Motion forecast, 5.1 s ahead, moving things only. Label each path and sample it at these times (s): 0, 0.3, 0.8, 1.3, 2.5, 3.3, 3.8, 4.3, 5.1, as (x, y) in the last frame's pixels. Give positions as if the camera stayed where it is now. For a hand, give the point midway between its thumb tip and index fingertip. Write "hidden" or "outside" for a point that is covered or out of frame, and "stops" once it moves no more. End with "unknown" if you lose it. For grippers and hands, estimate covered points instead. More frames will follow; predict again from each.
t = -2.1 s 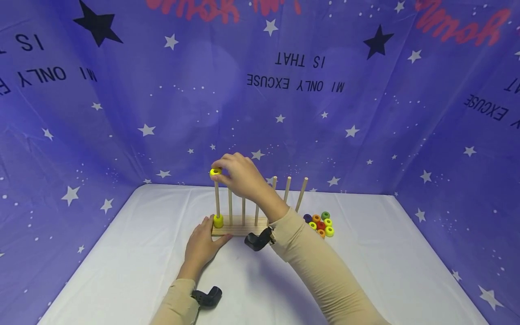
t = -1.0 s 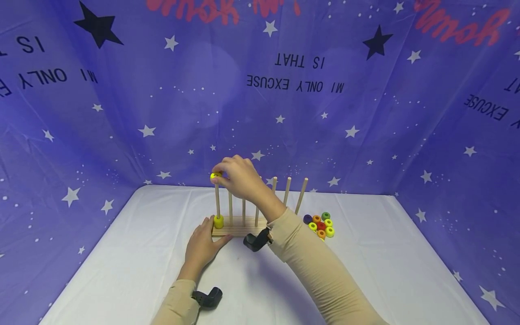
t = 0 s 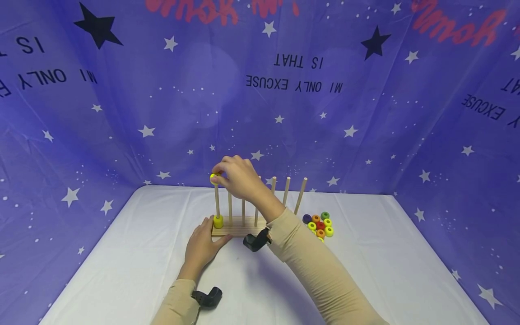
yellow wooden bead: (214, 178) (214, 179) (218, 214) stops
yellow wooden bead: (329, 231) (329, 231) (329, 231) (329, 231) (329, 231) (329, 229) (330, 230) (329, 230) (328, 192)
right hand: (209, 178) (209, 177) (213, 174) (238, 168) (329, 202) (328, 231) (327, 232) (327, 232) (325, 192)

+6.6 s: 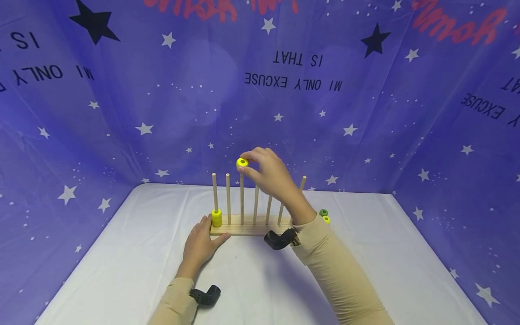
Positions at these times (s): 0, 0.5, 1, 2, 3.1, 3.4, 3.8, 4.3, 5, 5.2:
yellow wooden bead: (242, 163) (215, 168) (214, 170) (213, 172) (213, 175) (212, 176) (216, 209) stops
right hand: (238, 164) (209, 171) (208, 173) (207, 173) (208, 174) (208, 174) (210, 172) (248, 160) (324, 184) (327, 198)

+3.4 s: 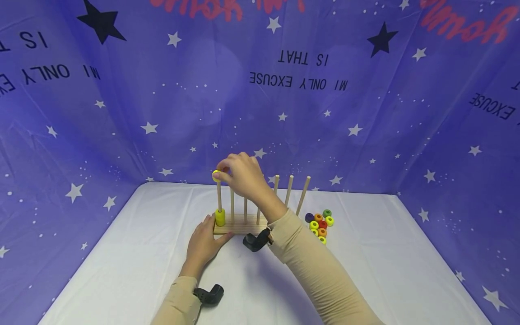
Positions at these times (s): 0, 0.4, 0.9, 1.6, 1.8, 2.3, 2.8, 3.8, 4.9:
yellow wooden bead: (216, 175) (220, 208) stops
yellow wooden bead: (330, 220) (330, 220) (330, 220) (330, 220) (330, 220) (330, 220) (329, 219) (332, 221) (331, 180)
right hand: (212, 173) (215, 171) (252, 160) (329, 185) (331, 199) (330, 219) (329, 221) (330, 222) (328, 178)

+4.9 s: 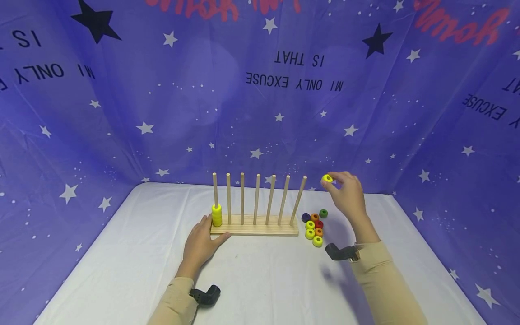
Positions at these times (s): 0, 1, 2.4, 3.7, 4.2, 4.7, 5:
yellow wooden bead: (327, 180) (236, 157) (213, 170) (212, 174) (212, 175) (213, 176) (216, 204)
right hand: (325, 178) (231, 158) (207, 171) stops

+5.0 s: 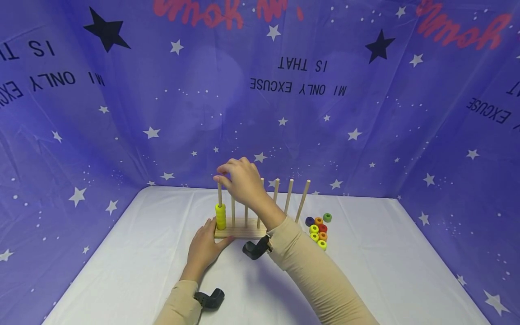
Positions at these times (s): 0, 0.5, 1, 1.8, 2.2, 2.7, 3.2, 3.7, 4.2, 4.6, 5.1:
yellow wooden bead: (323, 245) (323, 245) (323, 245) (323, 245) (323, 245) (323, 245) (322, 244) (322, 245) (322, 245) (328, 229) (330, 188)
right hand: (213, 176) (229, 170) (284, 163) (328, 201) (323, 226) (319, 240) (317, 245) (317, 247) (318, 247) (323, 231) (326, 189)

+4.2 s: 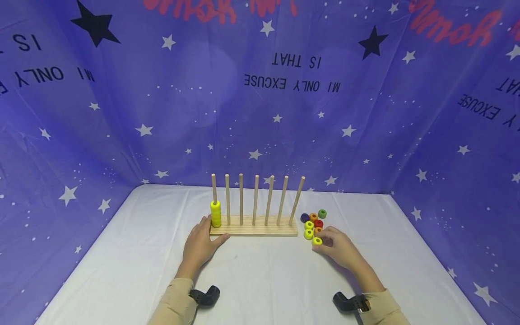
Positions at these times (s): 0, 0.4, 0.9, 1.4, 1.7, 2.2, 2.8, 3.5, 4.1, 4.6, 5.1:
yellow wooden bead: (317, 241) (322, 225) (324, 184) (303, 162) (279, 161) (233, 168) (213, 170) (212, 172) stops
right hand: (313, 244) (318, 227) (321, 186) (298, 163) (274, 162) (227, 169) (206, 171) (206, 174) stops

